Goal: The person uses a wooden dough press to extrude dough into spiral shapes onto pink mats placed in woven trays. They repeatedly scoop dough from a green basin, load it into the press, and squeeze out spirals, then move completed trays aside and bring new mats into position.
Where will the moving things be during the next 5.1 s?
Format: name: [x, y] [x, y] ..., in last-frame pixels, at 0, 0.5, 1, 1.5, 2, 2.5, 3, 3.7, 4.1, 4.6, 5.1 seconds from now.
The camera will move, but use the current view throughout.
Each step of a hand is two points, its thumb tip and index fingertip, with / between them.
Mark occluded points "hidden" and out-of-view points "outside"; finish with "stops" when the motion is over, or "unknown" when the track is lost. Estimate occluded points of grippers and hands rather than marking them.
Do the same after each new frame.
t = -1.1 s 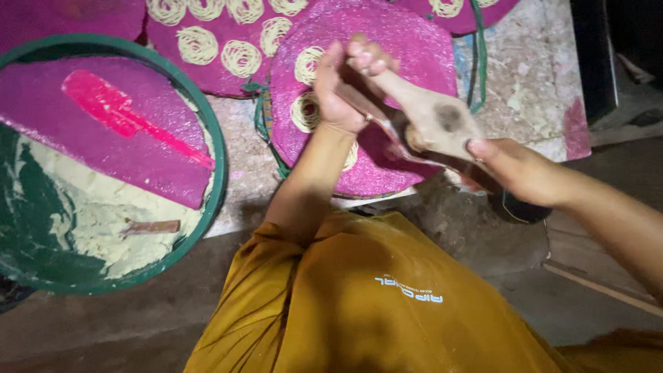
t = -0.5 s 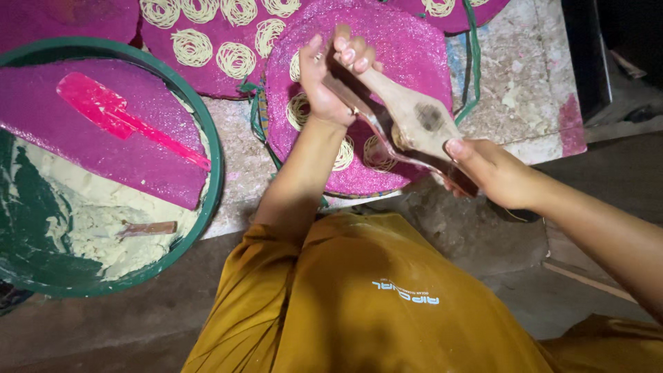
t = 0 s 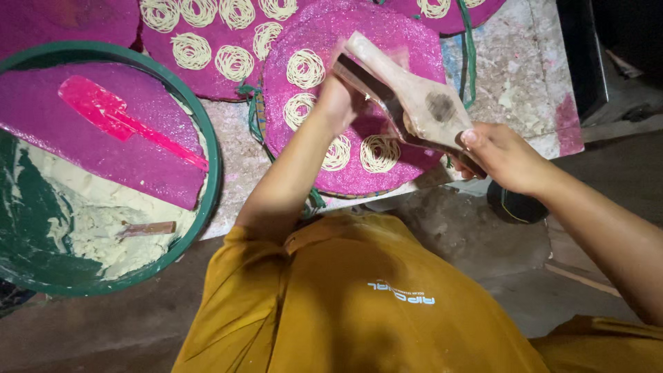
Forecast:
wooden dough press: [425, 109] [444, 87] [377, 72] [368, 60] [382, 49] [407, 26] [362, 18] [364, 18] outside outside [289, 258]
left hand: [345, 59]/[378, 66] [347, 141]/[355, 102] [261, 2]/[291, 24] outside/[291, 14] outside [339, 94]/[328, 49] outside outside outside [330, 54]/[323, 12] [296, 240]/[302, 215]
right hand: [465, 132]/[459, 161] [482, 114]/[460, 143] [416, 88]/[422, 122] [408, 74]/[417, 109] [422, 62]/[430, 94] [442, 45]/[437, 73] [402, 25]/[414, 64] [400, 20]/[415, 55] [412, 6]/[422, 39] [427, 1]/[431, 25] [337, 212]/[334, 162]

